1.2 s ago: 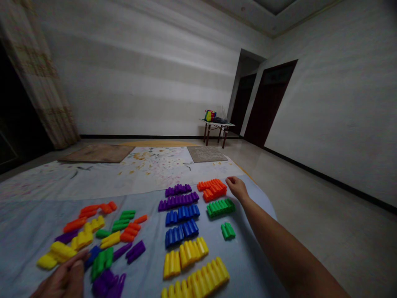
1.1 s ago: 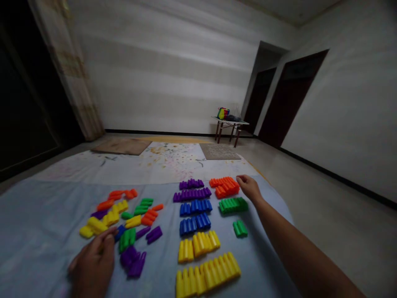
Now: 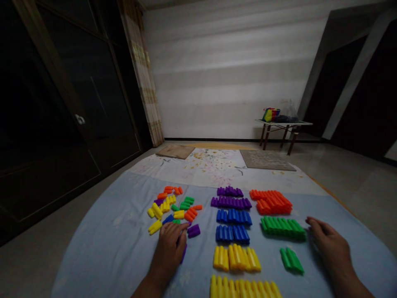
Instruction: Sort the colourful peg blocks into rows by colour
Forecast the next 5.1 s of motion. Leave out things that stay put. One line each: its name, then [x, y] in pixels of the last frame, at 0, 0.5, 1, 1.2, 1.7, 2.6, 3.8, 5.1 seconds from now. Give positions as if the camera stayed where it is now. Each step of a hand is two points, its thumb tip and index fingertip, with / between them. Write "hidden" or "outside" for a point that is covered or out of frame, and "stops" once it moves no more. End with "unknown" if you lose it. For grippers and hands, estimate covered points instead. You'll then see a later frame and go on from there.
orange peg block: [163, 195] [168, 194] [174, 193] [193, 209] [194, 214] [258, 197] [263, 201] [263, 201]
orange peg block: [178, 190] [178, 190] [178, 190] [178, 190] [178, 190] [178, 190] hidden [187, 193]
left hand: [186, 233]/[191, 228] [166, 195]/[166, 192] [174, 190]/[174, 191] [190, 203]/[191, 201] [194, 215]/[195, 209] [257, 200]/[255, 192] [205, 186]/[204, 184] [188, 198]/[186, 195]
right hand: [311, 223]/[308, 221] [311, 223]/[307, 222] [308, 222]/[304, 221] [308, 221]/[304, 219] [308, 218]/[302, 217] [310, 214]/[302, 214] [309, 217]/[304, 216] [304, 220]/[301, 219]

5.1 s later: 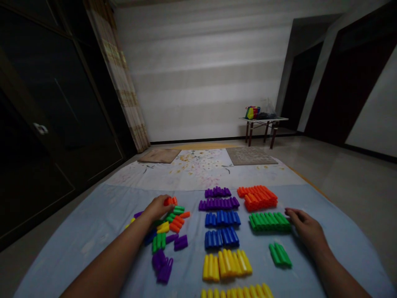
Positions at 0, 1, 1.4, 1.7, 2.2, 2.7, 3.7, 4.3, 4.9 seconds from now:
yellow three-peg block: hidden [146, 244] [142, 251] [143, 254] [144, 235] [188, 237] [186, 240] [189, 255] [196, 264]
small yellow peg block: hidden hidden hidden [148, 252] [149, 219] [195, 223] [283, 215] [303, 220] [302, 219]
orange peg block: [172, 201] [181, 207] stops
purple peg block: [138, 215] [152, 214] stops
left hand: [174, 206]/[172, 203] [144, 217]/[151, 212] [144, 229]/[143, 227] [138, 260]/[147, 242] [140, 230]/[147, 233] [189, 238]/[191, 231] [191, 248]/[187, 232] [185, 271]/[190, 242] [195, 277]/[195, 254]
right hand: [289, 212]/[286, 212] [290, 213]/[286, 212] [289, 212]/[286, 211] [290, 213]/[287, 212] [292, 214]/[289, 213] [227, 221]/[221, 210] [276, 216]/[280, 208] [294, 219]/[300, 214] [294, 217]/[300, 211]

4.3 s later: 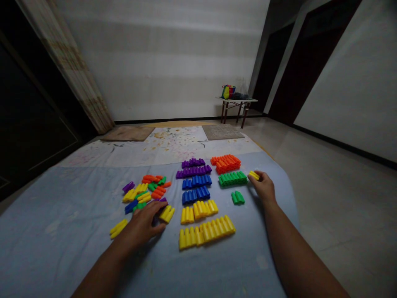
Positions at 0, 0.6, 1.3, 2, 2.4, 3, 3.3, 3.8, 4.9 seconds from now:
yellow three-peg block: [167, 214] [173, 217] [195, 202] [188, 211] stops
small yellow peg block: [254, 175] [254, 174] [253, 173] [253, 173] [254, 173] [240, 173] [226, 180] [201, 220] [205, 209]
left hand: [164, 224]/[168, 204] [172, 225]/[172, 211] [197, 210]/[192, 198] [189, 219]/[187, 207] [184, 217]/[180, 198] [186, 222]/[181, 213] [168, 203]/[170, 207] [167, 207]/[170, 211] [162, 206]/[166, 207]
right hand: [249, 175]/[254, 172] [249, 174]/[254, 170] [250, 172]/[254, 169] [250, 173]/[254, 169] [250, 173]/[254, 169] [238, 176]/[240, 171] [223, 187]/[222, 176] [200, 235]/[194, 219] [204, 226]/[197, 210]

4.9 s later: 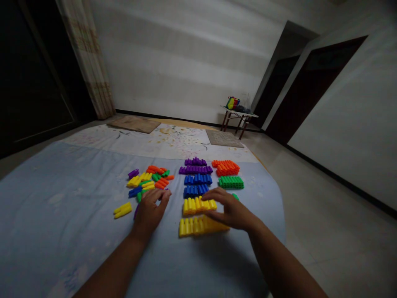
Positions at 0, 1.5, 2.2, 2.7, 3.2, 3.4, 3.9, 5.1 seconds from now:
green peg block: [143, 196] [143, 196] [143, 196] [148, 190] [152, 185] [154, 183] [224, 194] [228, 197]
left hand: [170, 193]/[171, 196] [132, 201]/[145, 191] [145, 199]/[147, 190] unknown
right hand: [207, 214]/[202, 201] [247, 190]/[245, 189] [247, 187]/[244, 187] [249, 185]/[245, 185] [251, 184]/[246, 184] [252, 183]/[247, 184] [252, 183]/[248, 184] [250, 189]/[247, 190]

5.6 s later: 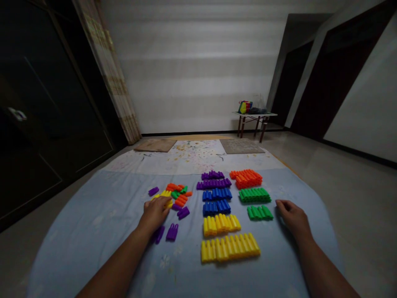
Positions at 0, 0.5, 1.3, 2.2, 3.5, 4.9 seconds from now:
yellow two-peg block: [170, 202] [170, 202] [167, 212] [208, 246] [206, 248] [206, 248]
orange two-peg block: [172, 187] [172, 187] [172, 187] [172, 187] hidden [178, 193]
blue peg block: [156, 210] [156, 210] [156, 210] [156, 210] hidden [147, 216]

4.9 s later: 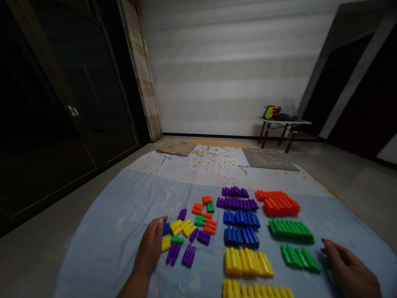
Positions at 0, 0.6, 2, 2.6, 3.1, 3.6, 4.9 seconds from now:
orange peg block: [207, 199] [207, 199] [211, 196] [212, 216] [212, 214] [260, 194] [279, 198]
left hand: [162, 222]/[168, 219] [162, 222]/[167, 219] [208, 197]/[207, 197] [204, 212]/[204, 208] [202, 220]/[206, 207] [259, 201]/[252, 191] [255, 195]/[251, 189]
right hand: [325, 244]/[323, 245] [323, 240]/[318, 240] [330, 241]/[317, 237] [329, 241]/[317, 237] [327, 238]/[314, 235] stops

